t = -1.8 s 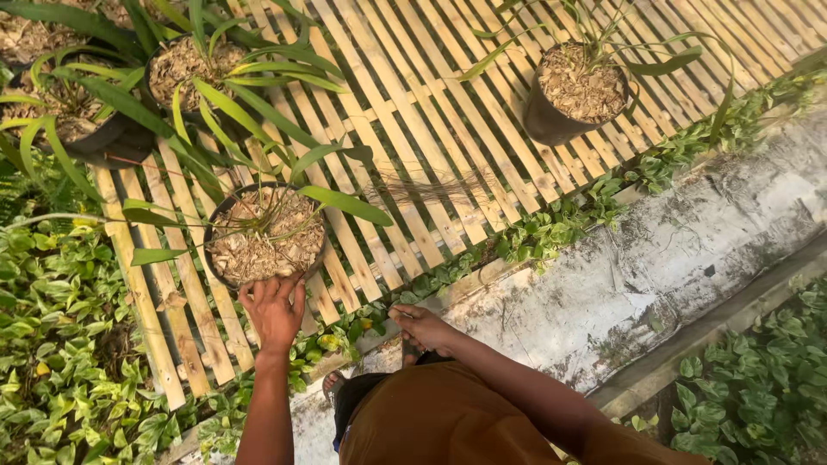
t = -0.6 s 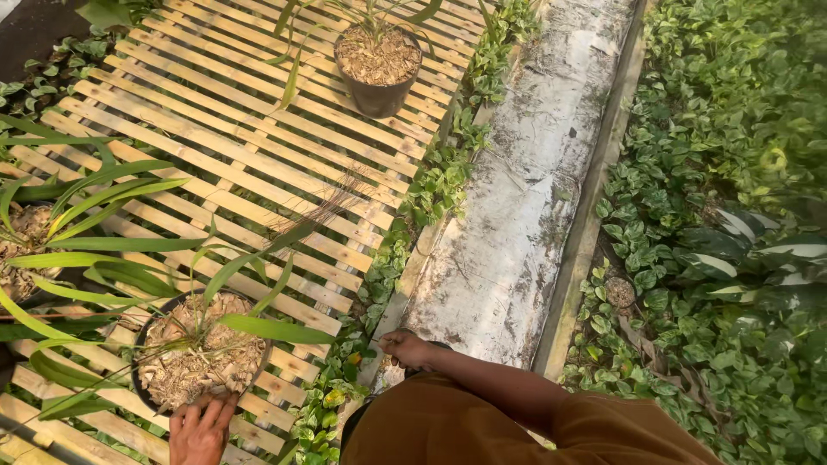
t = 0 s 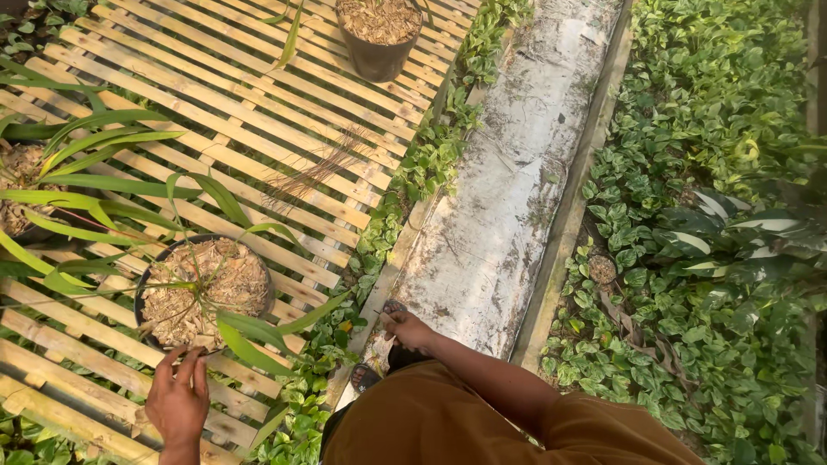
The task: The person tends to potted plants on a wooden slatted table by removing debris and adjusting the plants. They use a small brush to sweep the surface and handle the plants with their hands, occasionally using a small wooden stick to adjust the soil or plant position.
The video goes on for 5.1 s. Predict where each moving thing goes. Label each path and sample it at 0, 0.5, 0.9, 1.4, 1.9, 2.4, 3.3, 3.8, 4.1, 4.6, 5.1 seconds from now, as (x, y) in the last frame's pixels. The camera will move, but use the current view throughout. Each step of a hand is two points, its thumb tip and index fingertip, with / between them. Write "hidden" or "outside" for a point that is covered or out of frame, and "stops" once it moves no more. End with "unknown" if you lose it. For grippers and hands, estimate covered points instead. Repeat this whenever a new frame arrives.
black pot with long-leaved plant and wood chips: (204, 296) (224, 290) (219, 279) (209, 289) (224, 287) (223, 275) (220, 282) (226, 271) (236, 267) (230, 268) (226, 271)
small wooden-handled awl: (385, 316) (377, 304) (360, 315) (377, 306) (386, 309) (318, 333) (283, 300) (287, 276) (280, 264) (295, 277) (292, 281)
left hand: (202, 361)/(197, 348) (248, 331)/(237, 345) (237, 325)/(237, 331) (247, 323)/(212, 348) (219, 342)/(178, 343) (181, 328)/(155, 320) outside (284, 302)/(267, 295) (271, 287)/(261, 280) (259, 280)/(250, 279) (258, 278)/(246, 278)
right hand: (383, 325)/(383, 320) (377, 315)/(376, 303) (359, 325)/(356, 314) (384, 319)/(380, 310) (391, 319)/(383, 310) (324, 337)/(288, 312) (289, 304)/(277, 295) (285, 287)/(281, 272) (274, 276)/(274, 264) (307, 286)/(298, 271) (298, 289)/(289, 269)

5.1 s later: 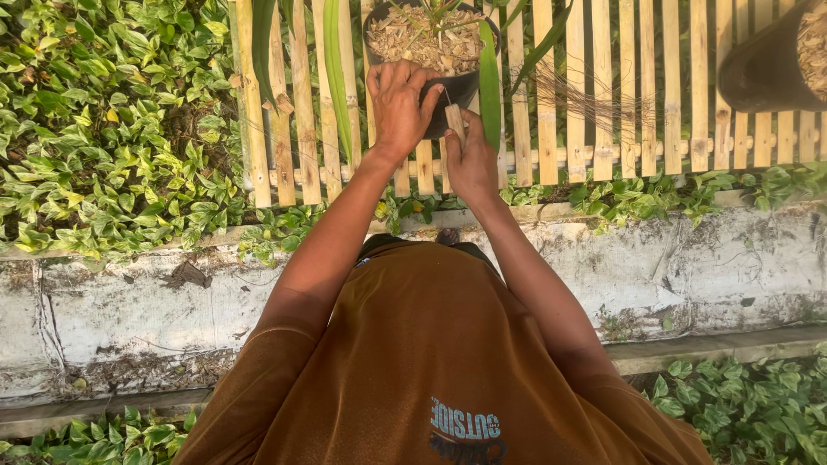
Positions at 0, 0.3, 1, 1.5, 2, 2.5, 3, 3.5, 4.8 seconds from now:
black pot with long-leaved plant and wood chips: (430, 54) (424, 54) (421, 47) (418, 45) (416, 40) stops
small wooden-handled awl: (455, 120) (452, 119) (449, 111) (448, 100) (448, 98) (447, 96) stops
left hand: (440, 87)/(435, 77) (436, 84)/(431, 74) (434, 79)/(429, 66) (432, 77)/(431, 66) (425, 76)/(428, 63) (422, 76)/(428, 64) (421, 71)/(431, 58) stops
right hand: (452, 131)/(463, 111) (448, 133)/(460, 114) (445, 124)/(456, 104) (452, 122)/(461, 91) (444, 108)/(440, 105) (450, 109)/(448, 98) (448, 101)/(457, 95) (449, 103)/(454, 92) (454, 122)/(454, 86)

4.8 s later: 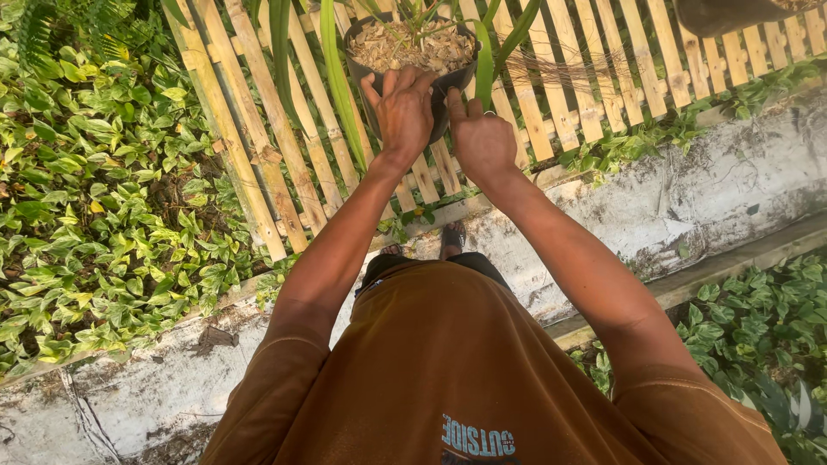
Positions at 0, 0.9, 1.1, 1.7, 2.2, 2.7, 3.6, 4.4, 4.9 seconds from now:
black pot with long-leaved plant and wood chips: (411, 58) (412, 54) (415, 52) (421, 58) (423, 61) (426, 78) (441, 78) (447, 70) (433, 70)
small wooden-handled awl: (450, 99) (452, 94) (459, 93) (457, 98) (461, 106) (457, 152) (466, 149) (466, 145) (476, 215)
left hand: (425, 89)/(437, 76) (427, 87)/(437, 74) (430, 86)/(440, 72) (431, 88)/(442, 75) (433, 89)/(444, 75) (442, 141)/(443, 134) (448, 135)/(448, 130) (446, 129)/(445, 129) (420, 128)/(425, 124)
right hand: (466, 126)/(458, 93) (458, 112)/(463, 84) (458, 95)/(455, 91) (453, 106)/(448, 100) (457, 93)/(447, 106) (457, 159)/(462, 140) (467, 144)/(456, 146) (463, 149)/(473, 143) (478, 204)/(465, 205)

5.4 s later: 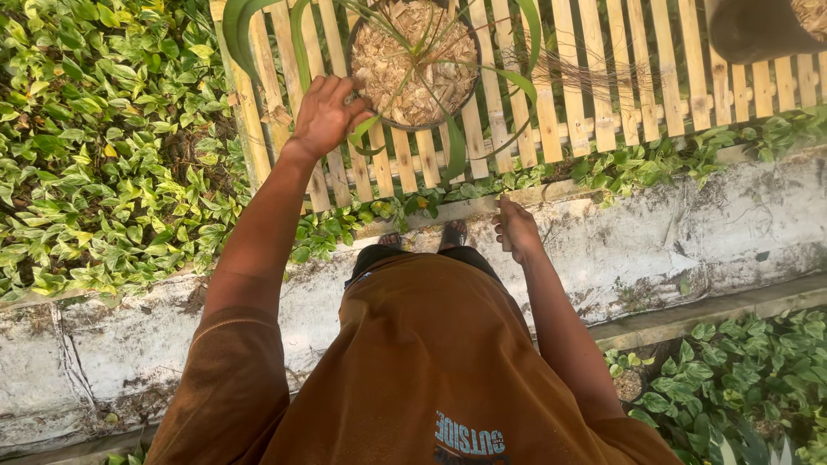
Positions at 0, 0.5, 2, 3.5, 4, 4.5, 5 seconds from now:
black pot with long-leaved plant and wood chips: (413, 62) (418, 67) (407, 72) (403, 46) (402, 43) (394, 43) (392, 40)
small wooden-handled awl: (503, 204) (494, 112) (470, 114) (443, 109) (442, 105) (442, 87) (438, 88)
left hand: (369, 113)/(366, 103) (379, 128)/(370, 115) (475, 204)/(471, 183) (419, 79)/(418, 71) (420, 75)/(417, 67) (420, 71)/(422, 58) (415, 75)/(420, 63)
right hand: (504, 199)/(493, 206) (483, 112)/(479, 117) (445, 121)/(450, 119) (441, 120)/(446, 111) (438, 117)/(448, 89) (455, 112)/(455, 77) (441, 102)/(448, 73)

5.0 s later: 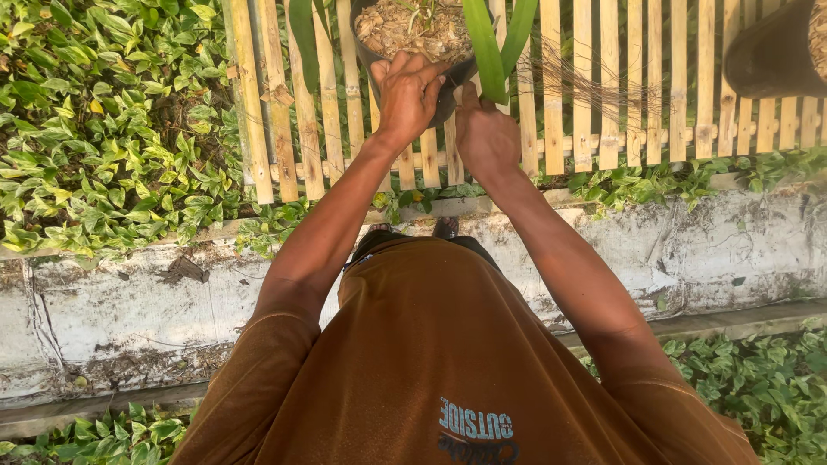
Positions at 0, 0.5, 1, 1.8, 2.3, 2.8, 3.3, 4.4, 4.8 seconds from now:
black pot with long-leaved plant and wood chips: (420, 41) (426, 42) (428, 35) (427, 40) (429, 70) (435, 73) (435, 72) (447, 65) (424, 76)
small wooden-handled awl: (460, 94) (463, 93) (467, 88) (461, 90) (461, 133) (461, 169) (460, 199) (489, 227) (559, 139)
left hand: (439, 79)/(446, 68) (442, 78)/(450, 69) (442, 77)/(450, 69) (445, 81)/(450, 74) (446, 143)/(446, 140) (445, 141)/(442, 142) (447, 134)/(445, 137) (445, 127)/(444, 130) (427, 175)/(428, 155)
right hand: (461, 108)/(471, 81) (464, 109)/(474, 86) (466, 100)/(471, 82) (456, 97)/(466, 76) (458, 153)/(462, 149) (458, 151)/(460, 147) (461, 143)/(451, 144) (480, 200)/(475, 191) (538, 150)/(528, 137)

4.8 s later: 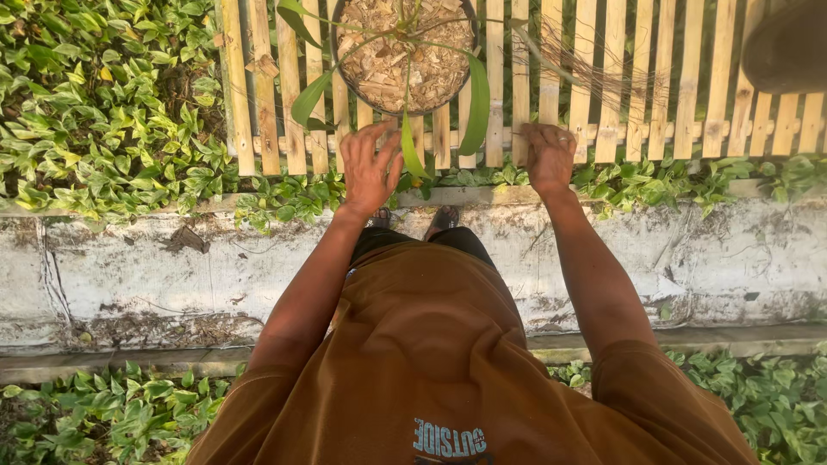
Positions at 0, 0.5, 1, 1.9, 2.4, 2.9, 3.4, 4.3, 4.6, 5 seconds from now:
black pot with long-leaved plant and wood chips: (404, 46) (404, 46) (404, 46) (404, 46) (404, 46) (405, 53) (400, 53) (384, 52) (390, 51) (401, 43)
small wooden-handled awl: (549, 134) (530, 149) (535, 140) stops
single thin wire: hidden hidden hidden (246, 146) (295, 152) (334, 196) (339, 179) (353, 162) (372, 165) (391, 171)
left hand: (397, 157)/(398, 136) (294, 207)/(292, 208) (275, 105)/(265, 123) (229, 125)/(236, 134) (251, 155)/(248, 152) (332, 195)/(310, 196) (342, 176)/(326, 184) (354, 166)/(343, 179) (372, 172)/(360, 188) (386, 177)/(374, 195)
right hand: (532, 144)/(523, 129) (527, 161)/(539, 124) (505, 220)/(533, 203) (286, 207)/(278, 190) (347, 161)/(344, 155) (423, 133)/(427, 130) (420, 129)/(421, 129) (398, 139)/(406, 107) (409, 127)/(411, 103) (416, 123)/(416, 105)

